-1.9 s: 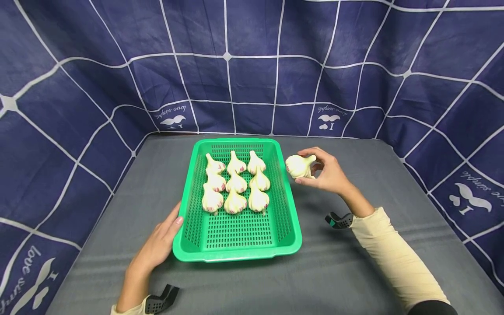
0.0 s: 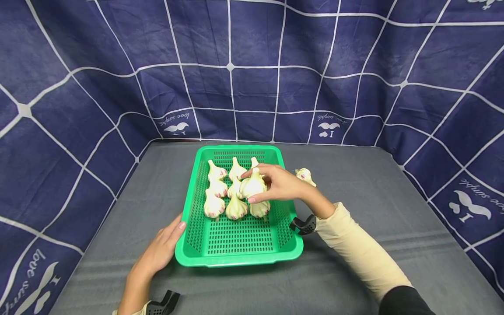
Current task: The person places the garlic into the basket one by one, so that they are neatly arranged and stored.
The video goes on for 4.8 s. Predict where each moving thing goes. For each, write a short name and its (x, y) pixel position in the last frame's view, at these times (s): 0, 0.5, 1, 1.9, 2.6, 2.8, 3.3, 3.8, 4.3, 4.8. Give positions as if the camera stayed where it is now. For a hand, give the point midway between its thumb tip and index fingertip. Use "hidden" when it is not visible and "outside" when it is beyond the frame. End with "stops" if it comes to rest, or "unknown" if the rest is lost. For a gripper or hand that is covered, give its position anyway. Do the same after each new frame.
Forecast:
white garlic bulb: (254, 187) (240, 203) (233, 212) (215, 235) (211, 236) (212, 237) (217, 243) stops
right hand: (242, 192) (230, 211) (226, 221) (210, 242) (209, 243) (207, 243) (208, 236) (218, 232) (234, 206) (262, 185)

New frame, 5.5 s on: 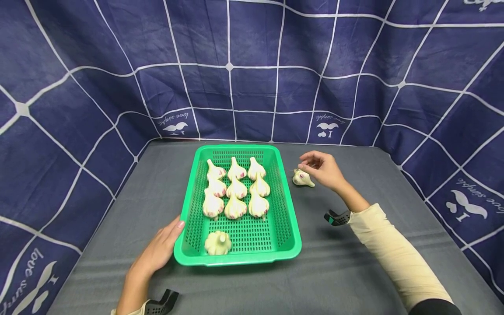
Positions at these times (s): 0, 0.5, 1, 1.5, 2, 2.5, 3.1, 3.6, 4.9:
white garlic bulb: (302, 178) (302, 178) (302, 177) (302, 178) (302, 178) (307, 176) (305, 176) (304, 175) (266, 192)
right hand: (299, 165) (308, 167) (305, 172) (303, 176) (301, 178) (303, 178) (301, 180) (299, 180) (262, 200)

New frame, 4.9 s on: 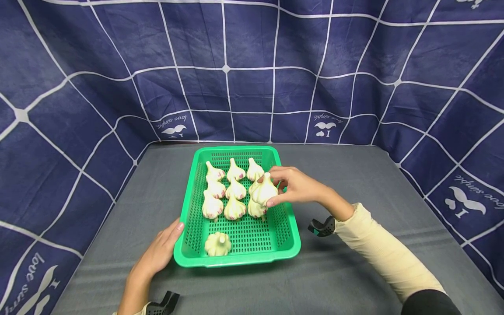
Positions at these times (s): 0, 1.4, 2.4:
white garlic bulb: (264, 192) (241, 238) (243, 233)
right hand: (260, 200) (238, 243) (243, 238)

